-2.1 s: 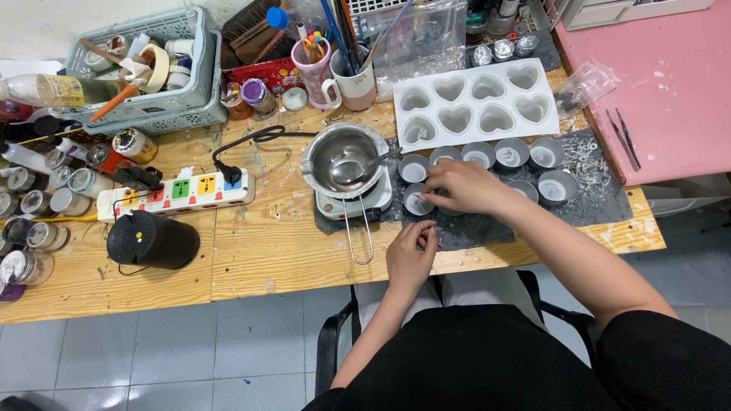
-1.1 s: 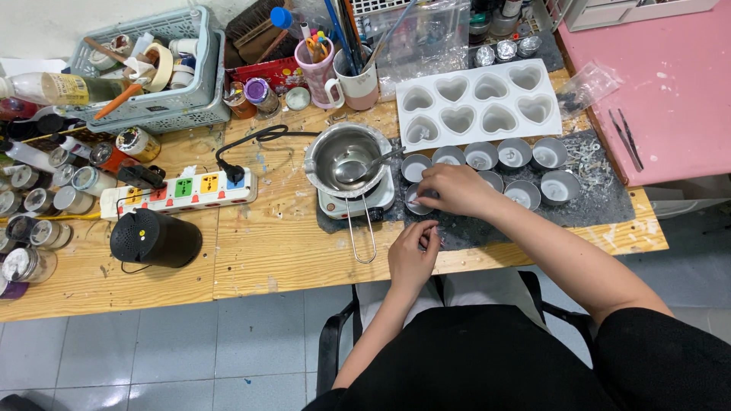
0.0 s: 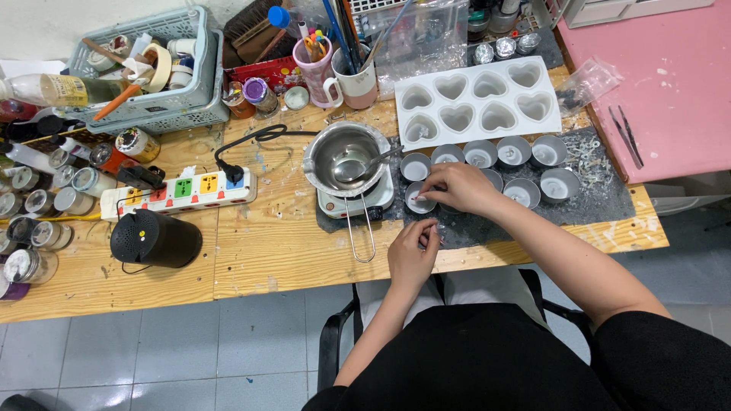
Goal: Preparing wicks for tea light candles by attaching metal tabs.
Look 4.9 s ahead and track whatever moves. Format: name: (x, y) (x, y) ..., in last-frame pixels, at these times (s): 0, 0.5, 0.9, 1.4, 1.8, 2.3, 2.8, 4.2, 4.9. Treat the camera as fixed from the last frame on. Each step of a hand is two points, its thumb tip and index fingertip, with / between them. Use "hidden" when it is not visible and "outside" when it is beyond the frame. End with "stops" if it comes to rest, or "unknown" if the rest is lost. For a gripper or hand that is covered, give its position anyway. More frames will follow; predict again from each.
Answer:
left hand: (436, 230)/(435, 223) (436, 229)/(435, 224) (432, 228)/(432, 220) (430, 226)/(427, 217) (429, 226)/(427, 217) (431, 227)/(430, 221) (512, 227)/(513, 219) (592, 163)/(589, 151) (606, 180)/(589, 184)
right hand: (424, 199)/(424, 194) (425, 199)/(426, 194) (427, 200)/(425, 195) (425, 202)/(424, 197) (424, 203)/(423, 198) (451, 194)/(446, 188) (548, 204)/(550, 203) (592, 186)/(599, 175) (612, 185)/(608, 187)

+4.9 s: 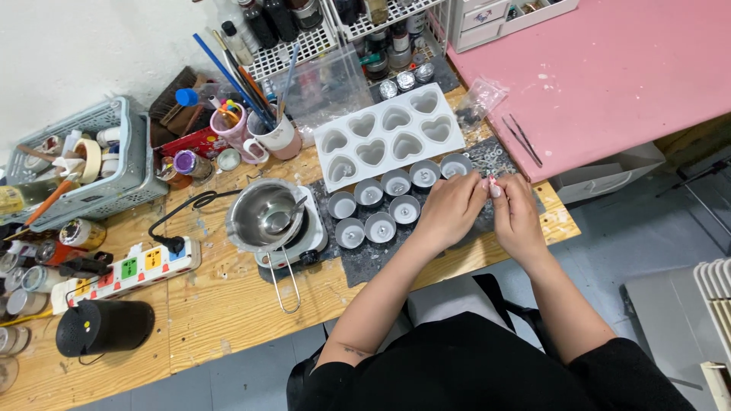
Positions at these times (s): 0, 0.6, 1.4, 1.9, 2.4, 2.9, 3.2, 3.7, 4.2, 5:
short white wick with metal tab: (489, 184) (453, 200) (408, 221) (391, 219) (377, 211) (341, 204) (335, 204) (340, 204) stops
left hand: (485, 186)/(477, 191) (448, 210)/(442, 208) (406, 231)/(397, 220) (393, 227)/(387, 215) (378, 225)/(365, 213) (364, 245)/(360, 233) (368, 245)/(365, 235) stops
right hand: (494, 188)/(493, 191) (461, 200)/(462, 200) (421, 220)/(423, 216) (403, 218)/(402, 214) (391, 213)/(389, 208) (348, 208)/(349, 202) (342, 207)/(341, 204) (346, 206)/(345, 202) stops

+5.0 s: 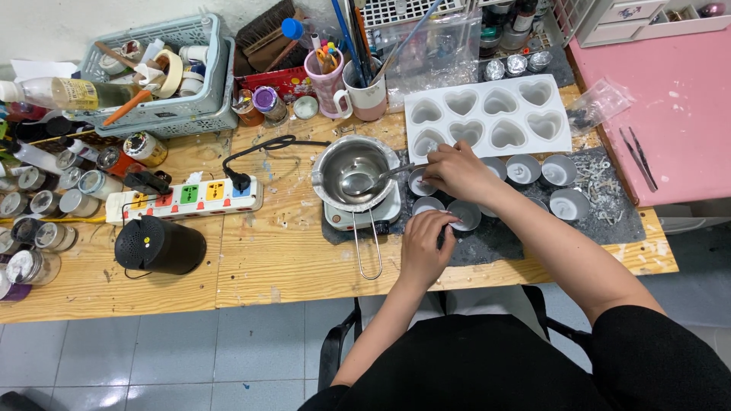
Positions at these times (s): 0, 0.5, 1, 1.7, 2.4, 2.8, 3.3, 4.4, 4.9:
short white wick: hidden hidden hidden hidden hidden (624, 198) (609, 203) (606, 193) (606, 194)
left hand: (451, 228)/(453, 220) (452, 230)/(454, 222) (455, 229)/(458, 219) (602, 213)/(601, 196) (584, 218)/(591, 197) (585, 215)/(593, 191) (609, 209)/(619, 198) (588, 190)/(586, 181) (584, 188)/(585, 190)
right hand: (431, 185)/(430, 181) (428, 190)/(431, 183) (473, 196)/(477, 185) (600, 217)/(626, 215) (607, 214)/(620, 219) (622, 204)/(628, 207) (612, 201)/(609, 212) (616, 196)/(606, 194) (619, 198)/(604, 208)

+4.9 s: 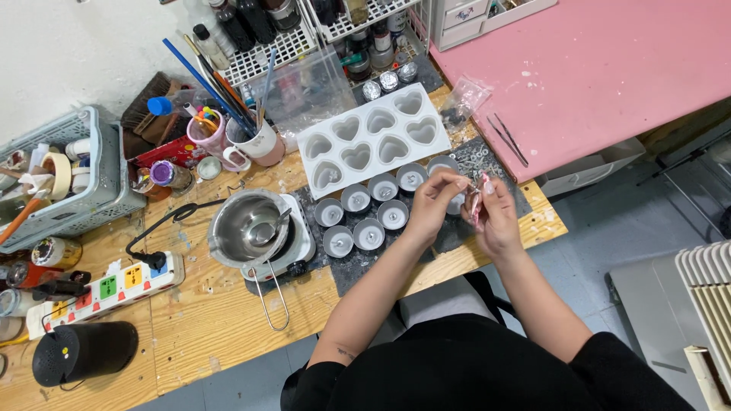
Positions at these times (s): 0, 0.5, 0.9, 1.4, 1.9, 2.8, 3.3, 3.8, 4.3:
short white wick: (479, 185) (480, 196) (480, 200) (483, 199) (477, 205) stops
small round metal wick tab: (469, 186) (475, 197) (472, 200) (477, 200) (474, 205) (470, 207) (472, 208) (470, 209) (479, 204)
left hand: (462, 183)/(464, 184) (474, 201)/(467, 217) (461, 197)/(460, 220) (474, 200)/(473, 215) (471, 206)/(471, 211) (464, 211)/(468, 211) (466, 211)/(471, 215) (465, 213)/(469, 217) (473, 206)/(470, 211)
right hand: (489, 186)/(481, 198) (493, 183)/(482, 194) (500, 188)/(489, 205) (497, 190)/(487, 206) (485, 205)/(482, 207) (480, 211)/(474, 212) (483, 210)/(478, 217) (482, 210)/(475, 214) (487, 212)/(482, 209)

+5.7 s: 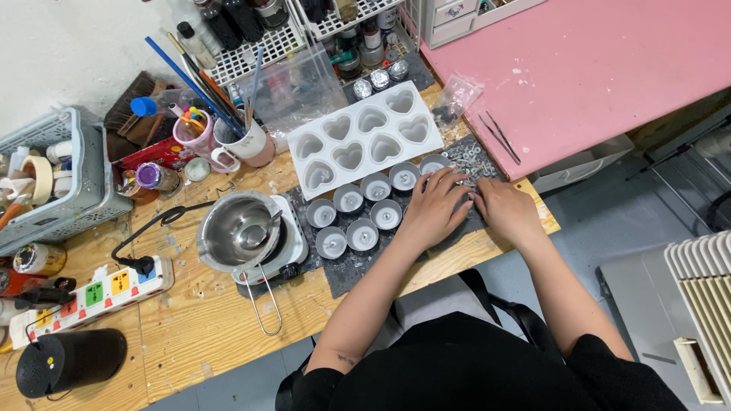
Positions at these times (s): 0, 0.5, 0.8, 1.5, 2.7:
short white wick: hidden hidden (479, 196) (495, 209) (460, 170)
left hand: (468, 208)/(466, 191) (472, 206)/(466, 189) (472, 200)/(467, 194) (496, 225)/(488, 218) (454, 184)/(456, 174)
right hand: (475, 197)/(485, 192) (483, 189)/(494, 189) (483, 189)/(484, 192) (503, 207)/(495, 224) (470, 176)/(456, 185)

